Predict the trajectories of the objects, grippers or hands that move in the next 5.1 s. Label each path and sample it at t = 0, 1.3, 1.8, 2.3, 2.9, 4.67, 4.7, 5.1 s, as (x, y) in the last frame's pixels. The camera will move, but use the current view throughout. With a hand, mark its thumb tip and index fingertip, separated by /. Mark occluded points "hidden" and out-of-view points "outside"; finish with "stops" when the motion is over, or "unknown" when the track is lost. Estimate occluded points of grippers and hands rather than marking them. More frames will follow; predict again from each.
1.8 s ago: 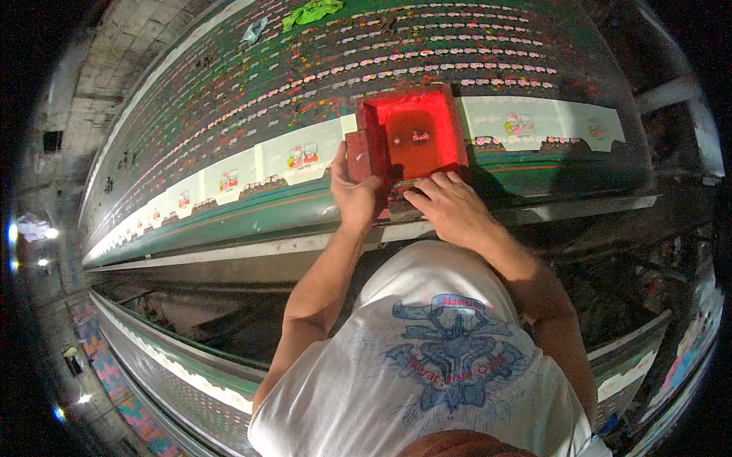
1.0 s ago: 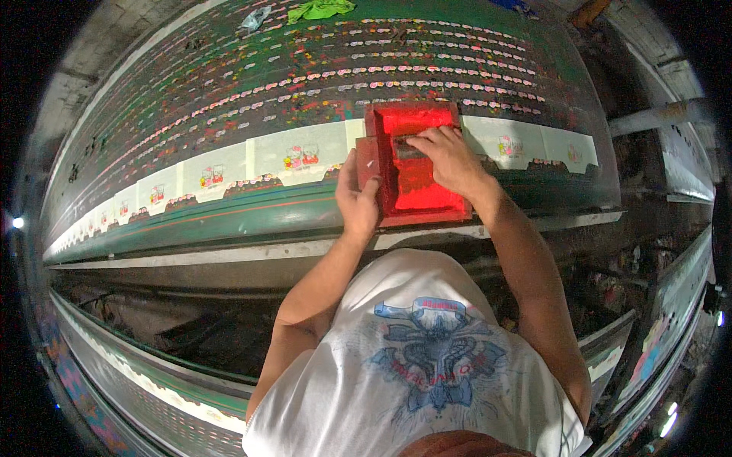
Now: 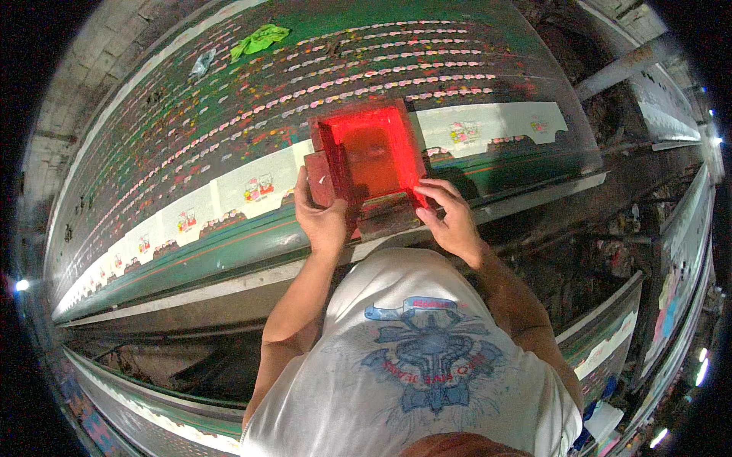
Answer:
red wooden screen-printing frame: (368, 166) (465, 146) (461, 148) (465, 151) (464, 149) (535, 138) (535, 138) (528, 137)
small dark squeegee: (387, 215) (481, 192) (482, 181) (463, 118) (479, 183) (551, 172) (552, 171) (553, 165)
left hand: (341, 199)/(304, 167) (435, 180)/(399, 148) (441, 179)/(407, 148) (435, 175)/(407, 147) (438, 174)/(408, 147) (514, 164)/(485, 135) stops
right hand: (417, 212)/(418, 187) (494, 212)/(492, 189) (496, 183)/(484, 174) (479, 124)/(459, 110) (495, 200)/(474, 184) (562, 187)/(555, 174) (563, 187)/(556, 173) (560, 175)/(550, 163)

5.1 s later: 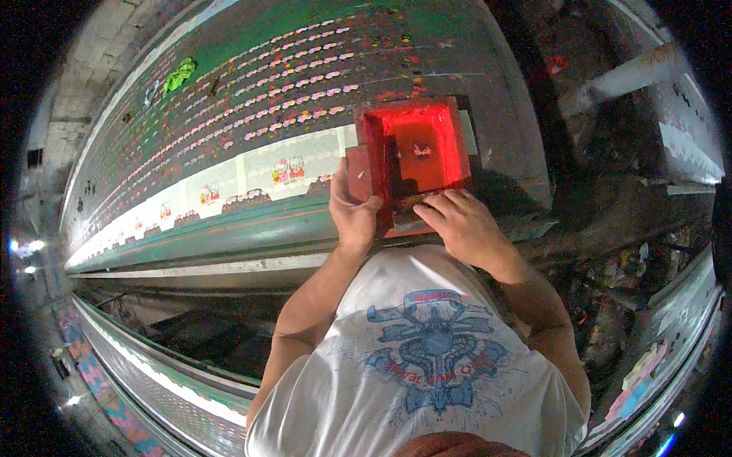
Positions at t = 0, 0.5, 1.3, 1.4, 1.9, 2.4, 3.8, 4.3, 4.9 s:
red wooden screen-printing frame: (414, 162) (416, 164) (418, 169) (418, 169) (415, 163) (388, 156) (178, 353) (221, 400) (303, 440)
small dark squeegee: (419, 210) (424, 214) (417, 133) (419, 152) (427, 217) (212, 351) stops
left hand: (376, 199)/(342, 161) (378, 199)/(345, 159) (381, 198)/(348, 161) (381, 198)/(347, 160) (379, 194)/(347, 159) (348, 190)/(308, 158) (196, 373)/(189, 397) (242, 422)/(252, 450) (330, 446)/outside
right hand: (434, 226)/(419, 206) (434, 223)/(418, 207) (436, 140)/(409, 126) (439, 160)/(409, 146) (434, 234)/(417, 212) (475, 179)/(480, 152) (168, 311)/(175, 316) (197, 349)/(198, 342) (253, 402)/(263, 403)

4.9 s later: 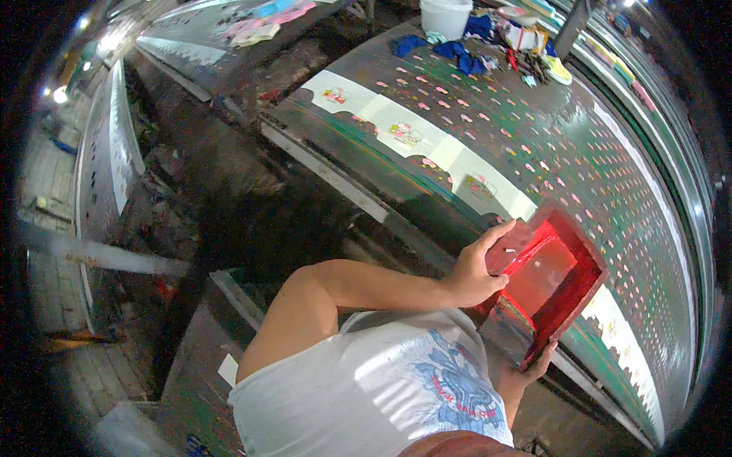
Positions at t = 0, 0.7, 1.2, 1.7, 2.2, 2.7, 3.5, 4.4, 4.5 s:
red wooden screen-printing frame: (540, 286) (520, 248) (413, 142) (349, 98) (395, 144) stops
small dark squeegee: (508, 329) (508, 329) (508, 329) (508, 329) (508, 329) (381, 230) (400, 225) (400, 208) (390, 216)
left hand: (506, 277)/(512, 221) (480, 236)/(483, 175) (369, 138)/(362, 93) (309, 110)/(305, 72) (363, 144)/(364, 107) (366, 145)/(366, 110) (366, 143)/(366, 110) stops
right hand: (542, 349)/(547, 330) (527, 324)/(537, 301) (446, 192)/(456, 186) (344, 161)/(379, 128) (404, 197)/(431, 191) (371, 199)/(375, 175) (400, 171)/(396, 157) (396, 165)/(390, 142) (385, 175)/(381, 149)

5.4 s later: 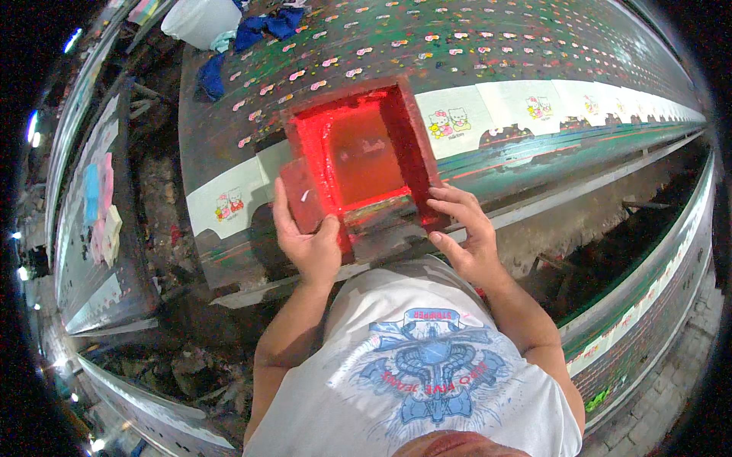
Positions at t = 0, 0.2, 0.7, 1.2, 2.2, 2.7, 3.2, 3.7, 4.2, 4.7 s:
red wooden screen-printing frame: (366, 168) (413, 155) (455, 145) (447, 144) (455, 144) (457, 145) (457, 146) (450, 144) (450, 143) (518, 127)
small dark squeegee: (384, 230) (384, 230) (384, 230) (465, 195) (465, 165) (458, 140) (440, 102) (462, 176) (468, 199) (532, 179)
left hand: (329, 213)/(278, 178) (378, 191)/(328, 154) (415, 180)/(365, 142) (417, 180)/(367, 142) (413, 167)/(377, 140) (414, 168)/(379, 141) (414, 173)/(379, 145) (415, 177)/(376, 148) (418, 184)/(370, 146) (489, 157)/(450, 118)
right hand: (430, 236)/(431, 202) (473, 220)/(476, 188) (517, 208)/(516, 180) (490, 214)/(472, 188) (477, 169)/(458, 156) (472, 140)/(452, 135) (460, 106)/(435, 91) (483, 186)/(462, 166) (495, 213)/(488, 183) (559, 184)/(560, 158)

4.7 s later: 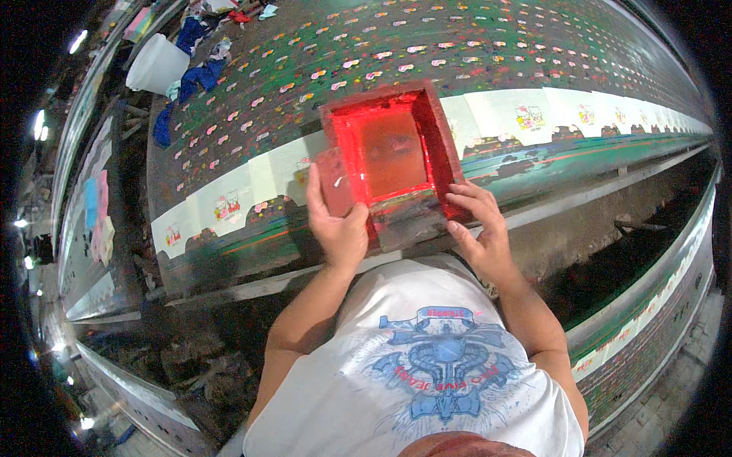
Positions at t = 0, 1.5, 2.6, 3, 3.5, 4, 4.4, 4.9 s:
red wooden screen-printing frame: (392, 163) (440, 155) (440, 151) (511, 136) (531, 136) stops
small dark squeegee: (407, 222) (435, 138) (471, 199) (471, 199) (471, 199) (496, 193) (518, 179) (504, 104)
left hand: (360, 199)/(315, 163) (408, 184)/(365, 150) (404, 187)/(358, 151) (479, 165)/(437, 126) (496, 165)/(456, 127) (509, 163)/(469, 125) (512, 160)/(475, 124) (508, 164)/(477, 124)
right hand: (450, 226)/(450, 196) (462, 141)/(443, 126) (486, 223)/(483, 191) (554, 201)/(556, 176) (573, 200)/(575, 177) (560, 196)/(547, 175) (568, 173)/(552, 160) (542, 105)/(521, 88)

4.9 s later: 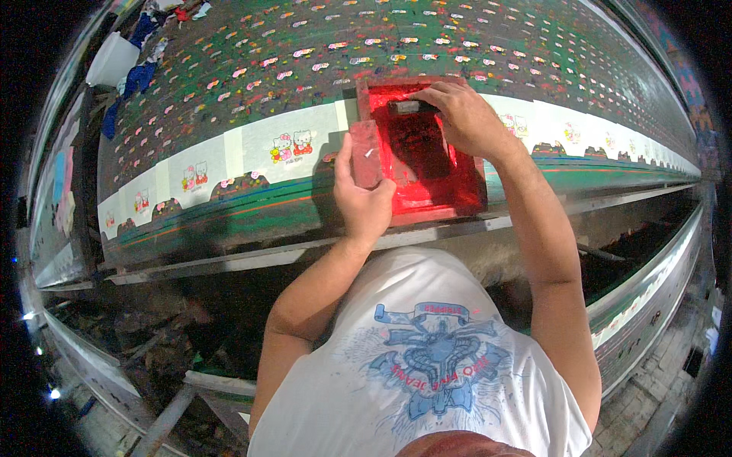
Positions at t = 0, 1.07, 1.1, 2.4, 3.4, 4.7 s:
red wooden screen-printing frame: (421, 151) (458, 146) (467, 145) (506, 142) (513, 145) (571, 147)
small dark squeegee: (416, 107) (475, 201) (475, 201) (530, 175) (523, 192) (581, 188)
left hand: (382, 179)/(347, 135) (420, 174)/(378, 128) (429, 174)/(389, 127) (482, 166)/(447, 125) (488, 165)/(456, 126) (542, 163)/(518, 124)
right hand: (441, 111)/(415, 92) (502, 212)/(507, 187) (510, 211)/(514, 187) (542, 177)/(532, 165) (536, 209)/(526, 187) (594, 203)/(598, 185)

